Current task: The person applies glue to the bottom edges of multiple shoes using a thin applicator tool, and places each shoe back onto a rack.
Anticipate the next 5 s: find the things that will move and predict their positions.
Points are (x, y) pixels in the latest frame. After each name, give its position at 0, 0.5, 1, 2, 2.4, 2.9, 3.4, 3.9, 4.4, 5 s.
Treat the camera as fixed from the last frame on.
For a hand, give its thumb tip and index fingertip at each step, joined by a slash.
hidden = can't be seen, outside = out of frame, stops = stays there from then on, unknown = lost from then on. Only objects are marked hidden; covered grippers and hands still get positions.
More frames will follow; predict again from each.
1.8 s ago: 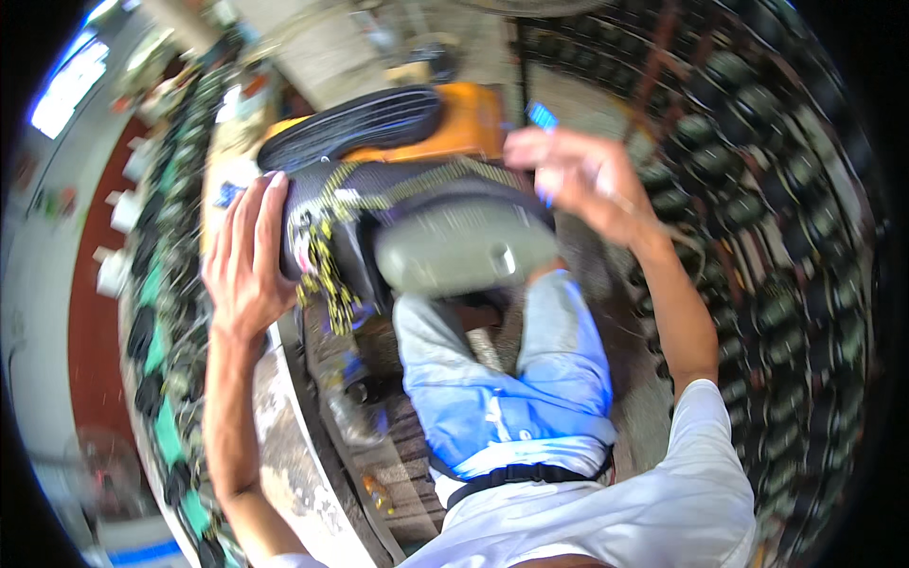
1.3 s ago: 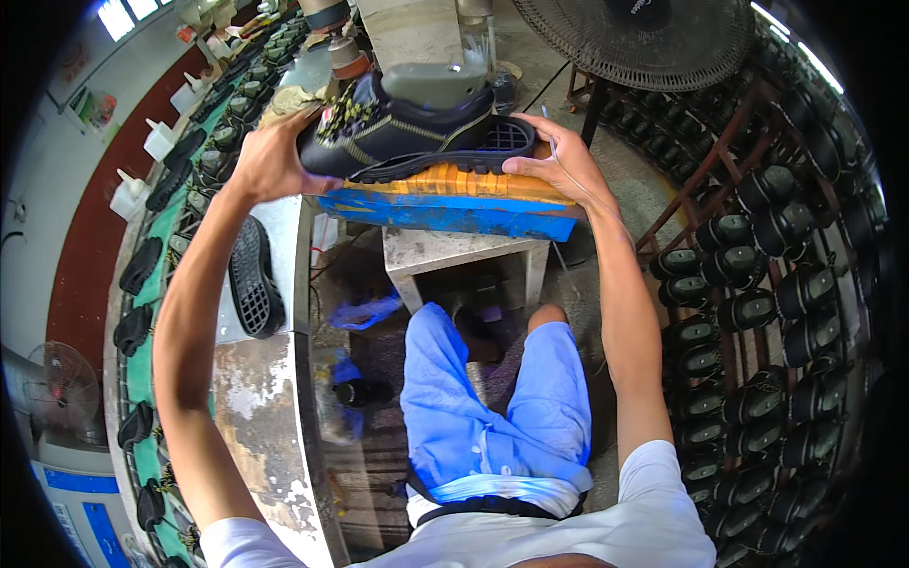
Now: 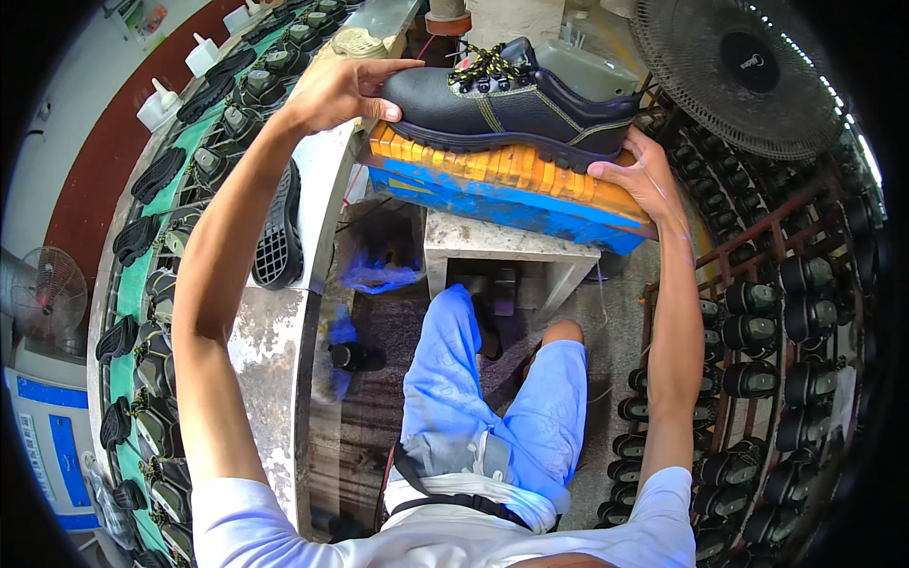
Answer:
black work shoe with yellow laces: (504, 102) (508, 103) (515, 102) (544, 109) stops
thin blue-tipped applicator with tube: hidden hidden hidden (670, 291) (605, 270) (600, 284) (534, 186) (609, 230) (534, 205) (563, 272)
orange and blue turntable block: (508, 187) (508, 187) (508, 187) (504, 233) (531, 209) (515, 234) (495, 178) (524, 190) (506, 192) (534, 192)
black rubber sole: (500, 145) (502, 143) (505, 140) (546, 155) stops
left hand: (399, 115)/(418, 64) (408, 109)/(414, 62) (411, 103)/(418, 62) (509, 283)/(519, 253) (631, 309)/(655, 277) (533, 308)/(551, 286) (422, 181)/(372, 156) (412, 134)/(387, 107) (381, 201)/(390, 182) (480, 269)/(491, 261)
right hand: (589, 168)/(596, 127) (587, 163)/(597, 121) (602, 146)/(604, 122) (674, 295)/(653, 266) (610, 271)/(591, 243) (603, 275)/(578, 259) (527, 177)/(507, 160) (610, 226)/(591, 202) (532, 198)/(509, 177) (562, 274)/(559, 255)

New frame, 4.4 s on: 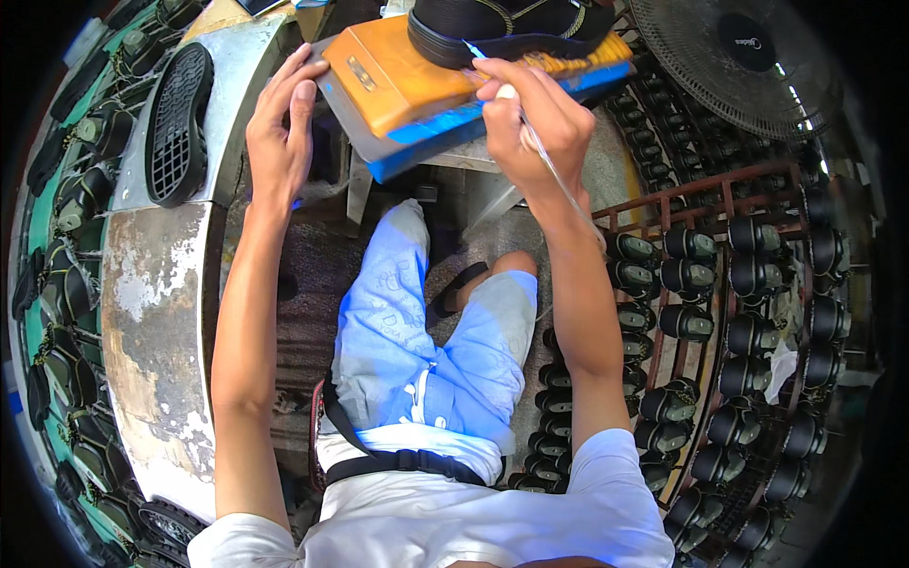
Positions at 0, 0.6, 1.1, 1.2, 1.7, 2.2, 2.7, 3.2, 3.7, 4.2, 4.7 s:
thin blue-tipped applicator with tube: (508, 97) (531, 177) (565, 275) (569, 291) (610, 265) (646, 240) (675, 219) (582, 379) (531, 353) (532, 351) (518, 350)
orange and blue turntable block: (454, 92) (490, 94) stops
left hand: (311, 83)/(323, 64) (428, 167)/(439, 160) (318, 222)/(327, 216) (276, 184)/(291, 179) (435, 236)/(433, 230) (426, 227)/(425, 223) (468, 268)/(474, 254) (504, 340)/(533, 334) (496, 353)/(502, 345) (502, 355)/(505, 346) (494, 350)/(497, 350)
right hand: (506, 89)/(483, 61) (531, 179)/(527, 157) (538, 329)/(515, 307) (601, 273)/(582, 247) outside outside (672, 237)/(686, 227) (597, 388)/(566, 331) (546, 355)/(542, 344) (550, 353)/(539, 343) (530, 345)/(520, 341)

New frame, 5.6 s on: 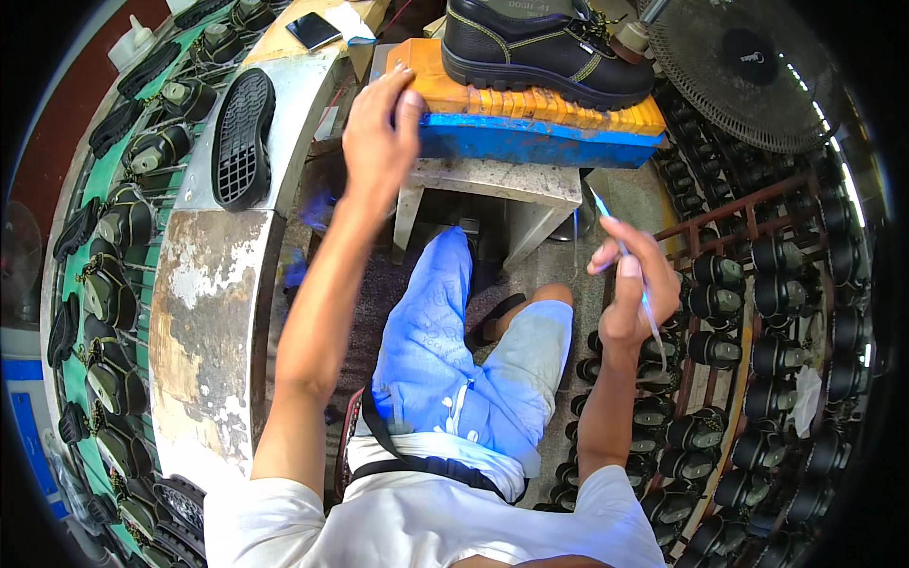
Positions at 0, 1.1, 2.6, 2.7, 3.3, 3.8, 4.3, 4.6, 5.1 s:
black work shoe with yellow laces: (543, 45) (543, 45) (543, 45) (543, 45) (543, 45) (564, 56) (580, 31) (737, 282) (675, 393)
thin blue-tipped applicator with tube: (622, 253) (606, 173) (612, 146) (620, 153) (706, 200) (620, 117) (654, 236) (663, 307) hidden
orange and blue turntable block: (525, 125) (524, 149) (533, 132) (524, 127) (527, 129) (581, 151) (581, 151) (558, 141) (532, 131)
black rubber sole: (540, 82) (540, 82) (540, 82) (540, 82) (540, 82) (542, 76) (570, 81) (558, 76) (558, 76)
left hand: (405, 96)/(400, 70) (576, 271)/(591, 245) (386, 73)/(393, 61) (381, 63)/(391, 55) (384, 63)/(388, 58) (517, 131)/(518, 48) (555, 47)/outside (678, 254)/(722, 260) (633, 190)/(646, 172)
right hand: (630, 257)/(607, 215) (602, 173)/(589, 144) (612, 147)/(606, 125) (625, 157)/(615, 133) (711, 201)/(691, 167) (538, 129)/(597, 103) (532, 89)/(567, 64) (655, 316)/(641, 256) (647, 410)/(636, 391)

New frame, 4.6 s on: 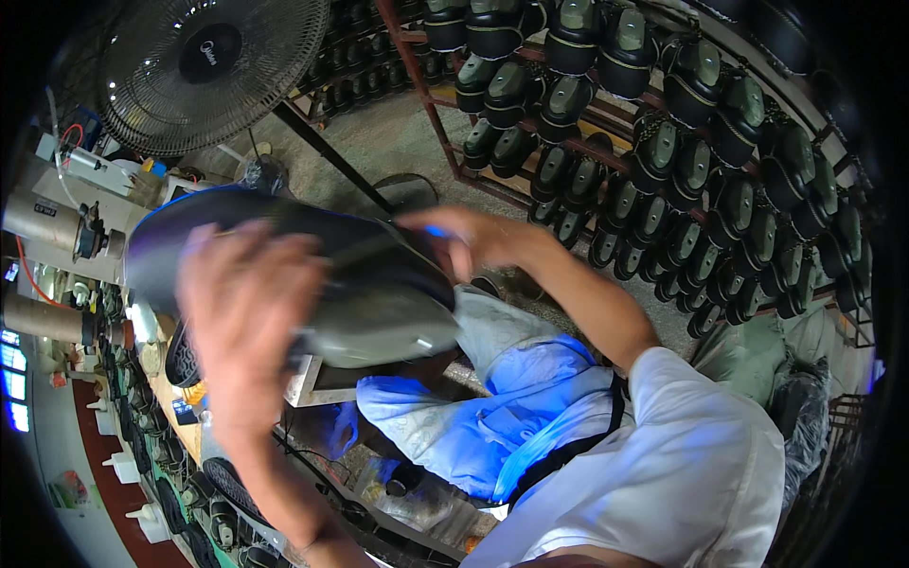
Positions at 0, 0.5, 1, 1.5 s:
black work shoe with yellow laces: (305, 277) (599, 169) (652, 153) (652, 153)
black work shoe with yellow laces: (655, 149) (655, 149) (655, 149) (668, 250)
orange and blue turntable block: (261, 325) (268, 313) stops
left hand: (311, 305)/(311, 254) (331, 222)/(317, 199) (326, 216)/(314, 203) (338, 202)/(335, 186)
right hand: (426, 267)/(386, 240) (605, 212)/(584, 214) (706, 200)/(668, 212) (664, 318)/(650, 313)

